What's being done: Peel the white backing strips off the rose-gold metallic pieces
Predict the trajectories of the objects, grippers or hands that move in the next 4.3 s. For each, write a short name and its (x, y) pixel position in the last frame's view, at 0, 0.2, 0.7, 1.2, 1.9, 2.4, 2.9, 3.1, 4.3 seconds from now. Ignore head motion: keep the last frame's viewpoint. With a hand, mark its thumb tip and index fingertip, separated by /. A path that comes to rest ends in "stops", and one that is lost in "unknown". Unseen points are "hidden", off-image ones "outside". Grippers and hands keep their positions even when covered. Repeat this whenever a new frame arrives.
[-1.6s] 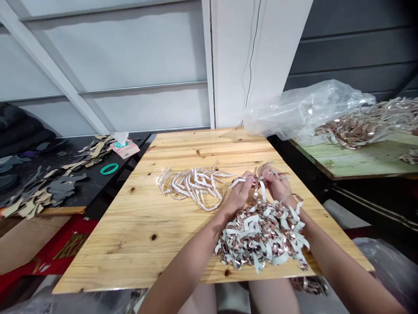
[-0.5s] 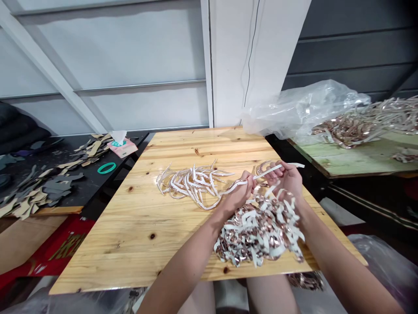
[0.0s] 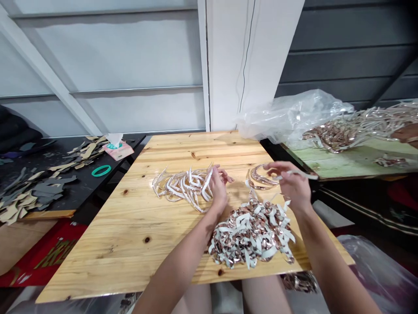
white and metallic backing ribbon: (297, 174) (305, 237) (299, 220) stops
white and rose-gold strip: hidden hidden (257, 179) (245, 182) (235, 175) (241, 181) stops
left hand: (215, 168)/(222, 168) (220, 167)/(232, 174) (241, 175)/(246, 187) (244, 175)/(249, 173) (243, 172)/(248, 178) (247, 175)/(249, 181) (242, 174)/(245, 176) (245, 176)/(244, 187) (240, 173)/(240, 187)
right hand: (284, 177)/(274, 172) (276, 234)/(256, 211) (259, 186)/(259, 183) (246, 171)/(247, 184) (243, 182)/(238, 185) (246, 184)/(241, 184) (243, 181)/(240, 186) (241, 181)/(241, 188) (245, 181)/(243, 187)

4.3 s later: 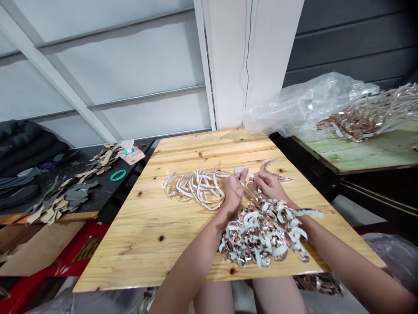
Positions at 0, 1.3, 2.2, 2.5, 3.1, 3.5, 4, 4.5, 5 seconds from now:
white and rose-gold strip: (247, 178) (253, 168) (256, 182) (258, 178) (256, 177) (250, 176) (252, 174) (251, 177) (255, 178)
left hand: (247, 170)/(248, 184) (248, 172)/(251, 188) (258, 175)/(256, 185) (256, 172)/(255, 181) unknown
right hand: (253, 177)/(251, 184) (266, 173)/(262, 177) (259, 182)/(259, 188) (263, 176)/(264, 182) (264, 168)/(263, 181) (255, 177)/(257, 184) (267, 169)/(272, 175) (265, 173)/(268, 181) (276, 166)/(283, 175)

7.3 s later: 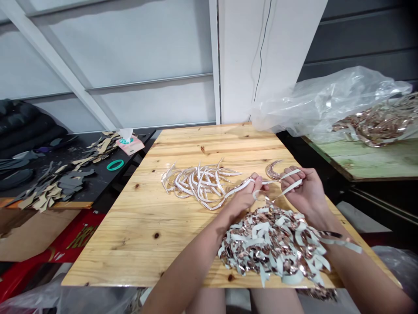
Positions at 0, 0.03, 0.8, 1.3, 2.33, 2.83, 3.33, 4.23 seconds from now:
white and metallic backing ribbon: (342, 242) (342, 242) (342, 242) (342, 242) (342, 242) (295, 232) hidden hidden
white and rose-gold strip: (247, 182) (247, 183) (248, 181) (247, 176) (235, 172) (214, 183) hidden hidden
pile of white and rose-gold scraps: (273, 245) (273, 245) (273, 245) (273, 245) (273, 245) (261, 242) (268, 240) (268, 240)
right hand: (296, 173)/(306, 179) (297, 173)/(306, 179) (311, 173)/(318, 181) (306, 161)/(302, 172) (276, 169)/(279, 172) (276, 278)/(273, 206) (269, 174)/(271, 169) (278, 171)/(273, 172)

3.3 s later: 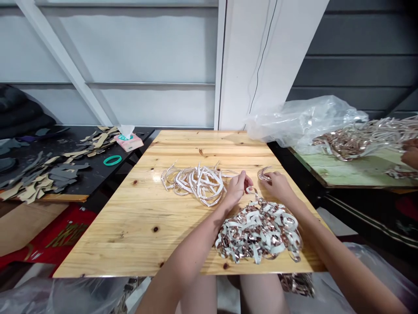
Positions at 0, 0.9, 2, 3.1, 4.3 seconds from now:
white and rose-gold strip: (263, 176) (260, 175) (257, 175) (244, 171) (251, 167)
left hand: (245, 170)/(252, 185) (253, 175)/(254, 186) (256, 177)/(258, 178) (249, 173)/(249, 180) (249, 175)/(249, 181)
right hand: (261, 177)/(263, 173) (268, 175)/(264, 176) (259, 178)/(261, 184) (257, 178)/(256, 181) (262, 179)/(269, 162)

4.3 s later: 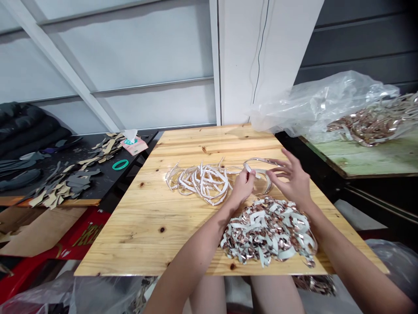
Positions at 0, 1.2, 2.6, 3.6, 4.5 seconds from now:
white and rose-gold strip: (256, 161) (258, 178) (252, 175) (253, 177) (249, 169)
right hand: (268, 174)/(276, 155) (256, 177)/(259, 178) (260, 174)/(257, 178) (258, 175)/(257, 180) (261, 177)/(260, 181)

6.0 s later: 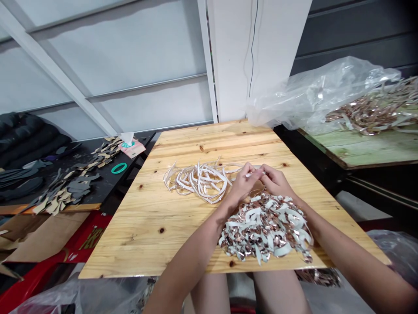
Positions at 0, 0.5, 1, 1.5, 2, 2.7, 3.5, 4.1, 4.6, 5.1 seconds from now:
white and rose-gold strip: (255, 171) (257, 170) (264, 171) (263, 164) (254, 168) (246, 172) (246, 172) (250, 173) (251, 172) (253, 174)
right hand: (257, 172)/(260, 179) (264, 167)/(267, 175) (280, 159)/(289, 167) (301, 152)/(295, 160) (265, 164)/(269, 173) (264, 166)/(265, 173) (257, 172)/(261, 180) (266, 168)/(273, 175) (278, 165)/(288, 174) (271, 169)/(280, 177)

